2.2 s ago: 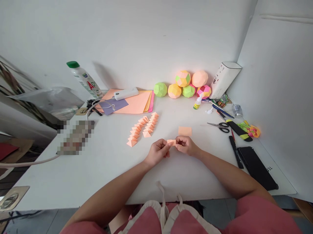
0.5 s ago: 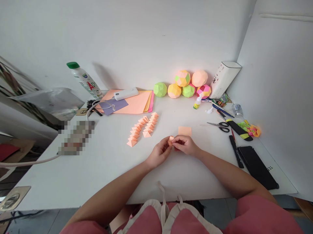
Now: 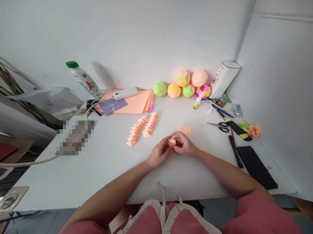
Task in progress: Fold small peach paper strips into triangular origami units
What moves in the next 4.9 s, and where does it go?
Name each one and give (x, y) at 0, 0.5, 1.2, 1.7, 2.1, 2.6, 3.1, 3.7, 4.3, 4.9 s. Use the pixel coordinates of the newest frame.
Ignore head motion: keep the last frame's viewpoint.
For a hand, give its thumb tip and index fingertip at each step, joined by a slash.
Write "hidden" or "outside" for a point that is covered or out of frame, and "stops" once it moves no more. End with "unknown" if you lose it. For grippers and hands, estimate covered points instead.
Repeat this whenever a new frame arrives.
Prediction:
left hand: (182, 146)/(182, 135) (178, 147)/(181, 138) (182, 143)/(181, 141) (178, 138)/(180, 142) (180, 141)/(182, 138) (180, 143)/(182, 137) (181, 146)/(182, 136) (181, 148)/(182, 136) (179, 140)/(182, 139) (179, 136)/(179, 138)
right hand: (183, 146)/(181, 135) (185, 145)/(182, 136) (183, 143)/(183, 143) (183, 147)/(180, 146) (182, 146)/(180, 148) (183, 144)/(181, 145) (183, 145)/(184, 136) (184, 147)/(182, 136) (184, 143)/(181, 142) (184, 139)/(184, 140)

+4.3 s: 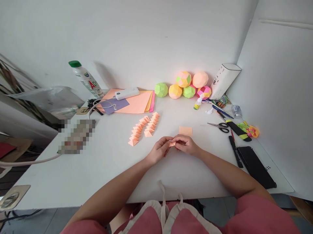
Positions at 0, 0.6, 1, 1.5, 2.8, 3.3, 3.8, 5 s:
small peach origami paper: (172, 144) (171, 140) (166, 133) (146, 136) stops
small peach origami paper: (186, 131) (186, 131) (186, 131) (186, 131) (184, 131) (178, 140) (178, 149) (177, 146)
left hand: (180, 139)/(183, 139) (180, 135)/(180, 138) (180, 139)/(182, 142) (193, 160)/(196, 147) (192, 163)/(193, 149) (186, 147)/(185, 138) (185, 143)/(182, 144) (183, 142)/(181, 145)
right hand: (185, 143)/(182, 142) (185, 139)/(185, 140) (182, 131)/(182, 133) (163, 134)/(161, 139) (199, 133)/(195, 127) (191, 140)/(186, 139) (183, 147)/(182, 144) (183, 147)/(182, 144)

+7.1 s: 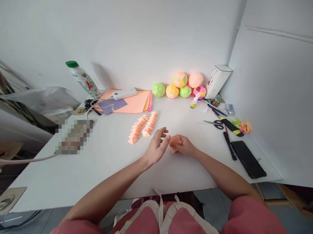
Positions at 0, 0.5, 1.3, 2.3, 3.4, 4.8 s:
left hand: (180, 138)/(180, 134) (178, 135)/(177, 139) (180, 139)/(178, 134) (182, 139)/(182, 140) (180, 138)/(180, 139) (182, 140)/(181, 142)
right hand: (180, 143)/(181, 141) (181, 152)/(179, 140) (182, 144)/(181, 142) (184, 140)/(185, 140) stops

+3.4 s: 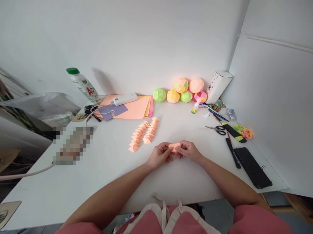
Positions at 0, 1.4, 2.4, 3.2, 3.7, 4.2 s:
left hand: (183, 146)/(183, 146) (185, 148)/(183, 150) (183, 147)/(181, 146) (186, 150)/(181, 154) (183, 153)/(182, 153) (181, 145)/(178, 148)

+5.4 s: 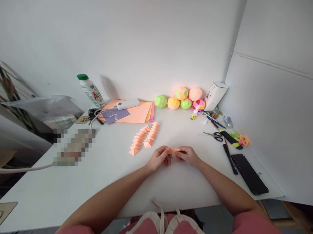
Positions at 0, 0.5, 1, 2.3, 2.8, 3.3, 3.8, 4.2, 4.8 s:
left hand: (180, 147)/(181, 153) (179, 147)/(181, 153) (181, 148)/(180, 151) (182, 156)/(182, 146) (182, 148)/(183, 153) (181, 146)/(180, 152) (183, 150)/(182, 154) stops
right hand: (186, 152)/(185, 155) (186, 151)/(186, 155) (185, 152)/(182, 152) (186, 151)/(183, 148) (188, 151)/(189, 151) (185, 159)/(182, 151) (186, 152)/(186, 154) stops

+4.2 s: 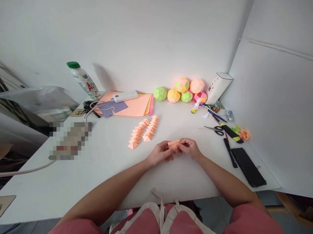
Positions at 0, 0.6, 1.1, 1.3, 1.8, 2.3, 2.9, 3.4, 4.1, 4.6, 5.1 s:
left hand: (185, 146)/(184, 146) (185, 145)/(183, 148) (186, 146)/(185, 149) (185, 146)/(185, 149) (184, 144)/(183, 148) (185, 146)/(183, 150) (184, 148)/(181, 151) (184, 152)/(182, 153) (184, 151)/(181, 151) (183, 150)/(181, 150) (185, 145)/(183, 150)
right hand: (188, 144)/(190, 146) (188, 145)/(189, 147) (188, 143)/(191, 145) (188, 144)/(191, 145) (187, 143)/(186, 143) (187, 143)/(188, 147) (186, 144)/(188, 148) (186, 151)/(186, 151) (185, 149)/(185, 149) (188, 146)/(189, 148) (186, 146)/(186, 146)

